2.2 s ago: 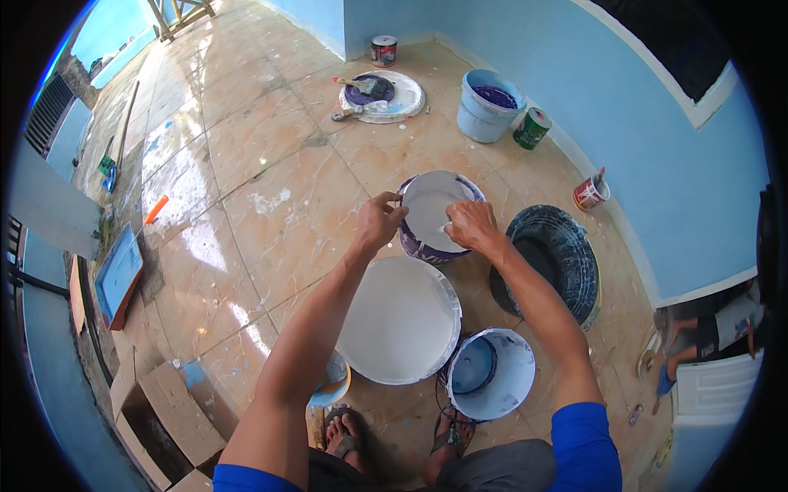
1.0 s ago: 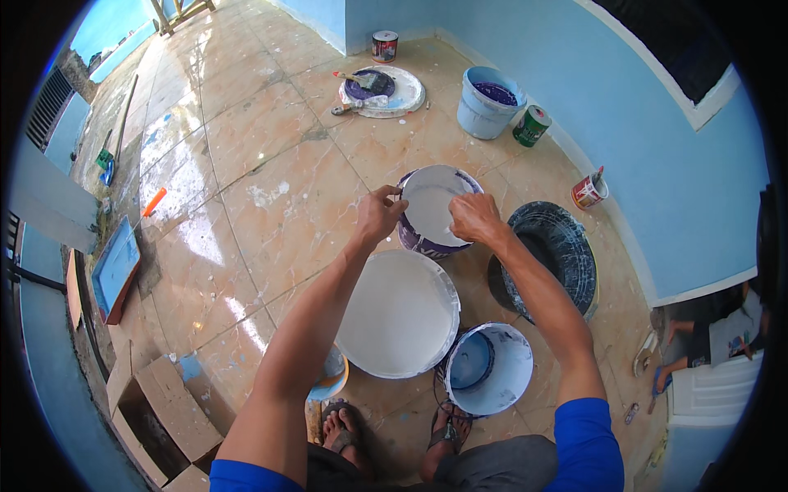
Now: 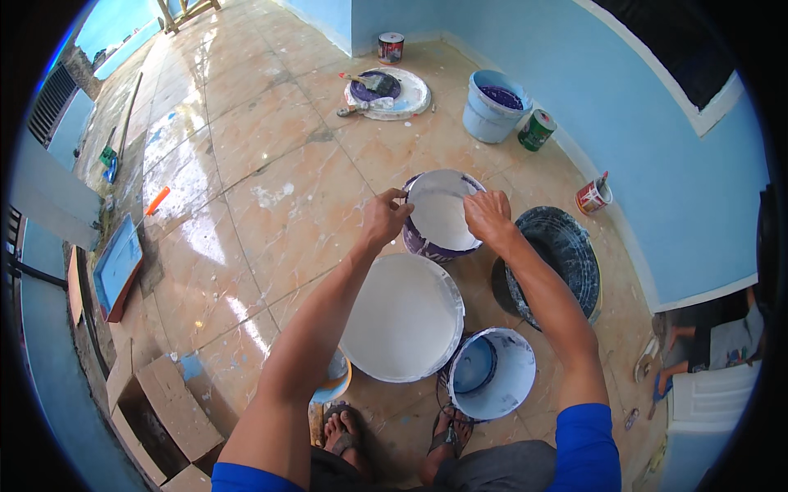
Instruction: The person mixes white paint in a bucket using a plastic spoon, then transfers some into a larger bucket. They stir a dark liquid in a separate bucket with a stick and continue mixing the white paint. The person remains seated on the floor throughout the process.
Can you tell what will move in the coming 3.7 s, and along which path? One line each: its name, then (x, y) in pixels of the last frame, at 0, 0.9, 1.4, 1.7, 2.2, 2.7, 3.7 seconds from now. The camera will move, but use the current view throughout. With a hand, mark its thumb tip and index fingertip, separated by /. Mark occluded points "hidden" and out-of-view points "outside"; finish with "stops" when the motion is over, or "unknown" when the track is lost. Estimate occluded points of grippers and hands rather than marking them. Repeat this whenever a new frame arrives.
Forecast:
white slotted plastic spoon with blue handle: hidden (467, 213) (452, 232) (451, 229) (450, 225) (450, 220) hidden
right hand: (472, 210)/(475, 214) (476, 206)/(479, 204) (462, 228)/(464, 226) (472, 208)/(473, 213) (471, 213)/(474, 214) (454, 216)/(458, 213) (468, 204)/(470, 206)

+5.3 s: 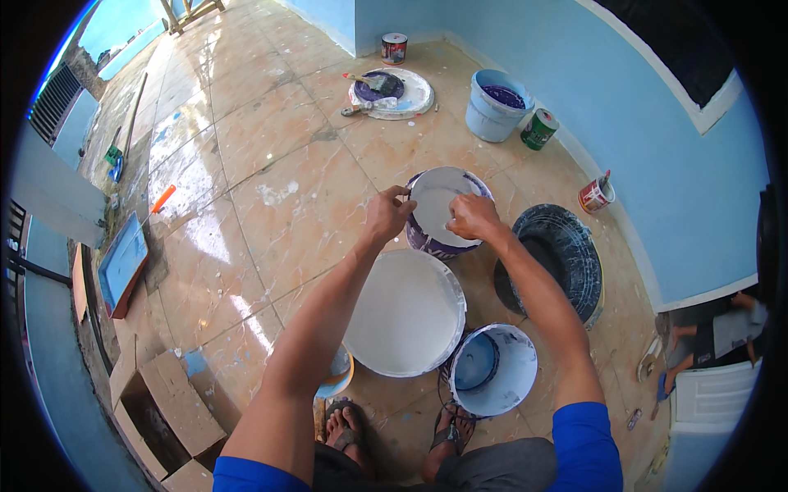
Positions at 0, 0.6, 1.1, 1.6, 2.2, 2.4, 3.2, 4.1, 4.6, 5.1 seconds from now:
white slotted plastic spoon with blue handle: (448, 224) (446, 217) (456, 216) (451, 217) (446, 223) (444, 226) (455, 213) (487, 205) (517, 178) (490, 216)
right hand: (463, 220)/(462, 220) (459, 215)/(460, 215) (470, 212)/(469, 211) (462, 215)/(464, 213) (471, 211)/(469, 210) (456, 221)/(456, 219) (462, 214)/(467, 211) (516, 227)/(524, 222) (546, 216)/(555, 213) (510, 244)/(518, 240)

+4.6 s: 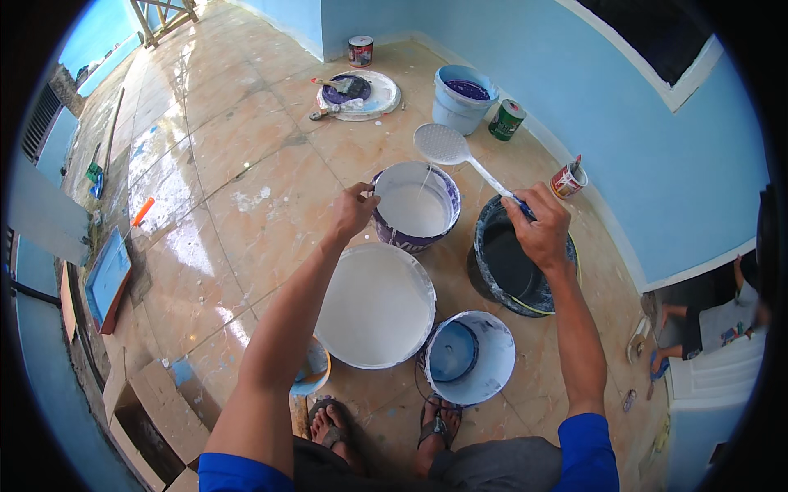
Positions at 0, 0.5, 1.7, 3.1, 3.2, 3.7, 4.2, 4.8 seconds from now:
white slotted plastic spoon with blue handle: (475, 166) (454, 208) (381, 312) (388, 323) stops
black bucket with yellow handle: (520, 256) (520, 256) (520, 256) (518, 253) (519, 253) (521, 252) (529, 224) (507, 206)
left hand: (378, 199)/(372, 191) (378, 198)/(373, 188) (381, 198)/(375, 188) (422, 194)/(420, 177) (457, 229)/(454, 208) (482, 259)/(479, 269) (481, 239)/(497, 243) (457, 223)/(477, 229)
right hand: (509, 202)/(518, 198) (477, 234)/(485, 230) (384, 318)/(390, 307) (595, 273)/(588, 274) (604, 255)/(596, 252) (602, 199)/(591, 200) (624, 153)/(609, 156) (581, 101)/(572, 111)

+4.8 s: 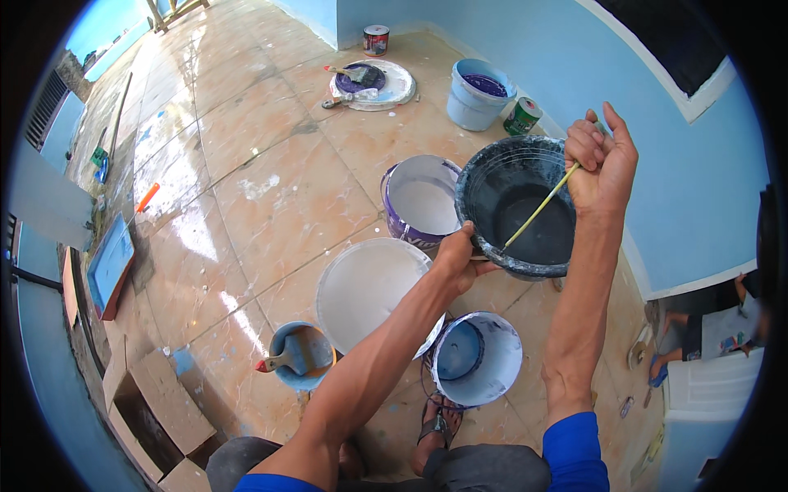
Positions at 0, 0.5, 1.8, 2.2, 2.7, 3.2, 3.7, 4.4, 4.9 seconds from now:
white slotted plastic spoon with blue handle: (395, 320) (395, 320) (395, 320) (395, 320) (395, 320) (395, 320) (395, 320) (392, 287) (433, 289)
black bucket with yellow handle: (522, 208) (519, 205) (521, 206) (520, 205) (524, 228) (519, 243) stops
left hand: (470, 222)/(490, 228) (467, 224)/(488, 228) (469, 229)/(487, 233) (469, 229)/(489, 233) (484, 239)/(493, 242) (471, 256)/(475, 258) (383, 188)/(369, 173) (369, 180)/(359, 176) (350, 169)/(345, 171)
right hand: (605, 107)/(595, 116) (591, 101)/(583, 110) (583, 103)/(580, 116) (584, 106)/(583, 120) (606, 164)/(598, 174) (598, 193)/(591, 199) (411, 327)/(423, 315) (414, 303)/(412, 302) (479, 334)/(478, 321)

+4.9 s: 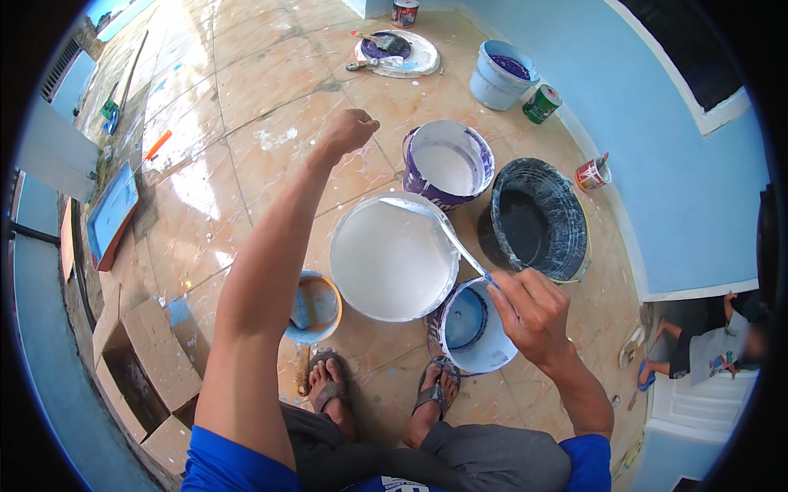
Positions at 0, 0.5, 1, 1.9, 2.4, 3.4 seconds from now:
white slotted plastic spoon with blue handle: (456, 242) (437, 270) (459, 161) (452, 170) (466, 176) (450, 176)
left hand: (377, 124)/(371, 127) (374, 121)/(368, 126) (410, 148)/(401, 145) (411, 159)/(409, 145) stops
right hand: (496, 293)/(498, 278) (485, 296)/(481, 295) (484, 178)/(482, 175) (457, 174)/(457, 176) (475, 185)/(477, 187) (458, 178)/(461, 180)

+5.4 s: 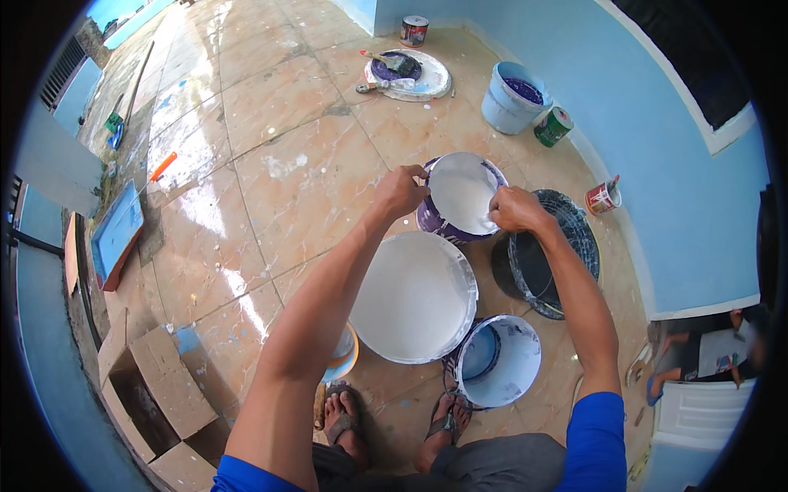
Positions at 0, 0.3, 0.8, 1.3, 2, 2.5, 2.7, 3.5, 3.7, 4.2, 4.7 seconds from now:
white slotted plastic spoon with blue handle: (488, 216) (473, 197) (471, 200) (468, 200) (488, 211) (489, 214) (469, 206) (485, 204) (471, 214) (470, 215) (481, 212)
right hand: (495, 212)/(492, 212) (484, 199)/(484, 200) (478, 203)/(480, 201) (478, 203)/(482, 205) (493, 208)/(497, 209) (494, 204)/(496, 204) (475, 209)/(477, 207) (493, 204)/(494, 204) (479, 213)/(479, 214) (480, 213)/(479, 213) (493, 209)/(490, 209)

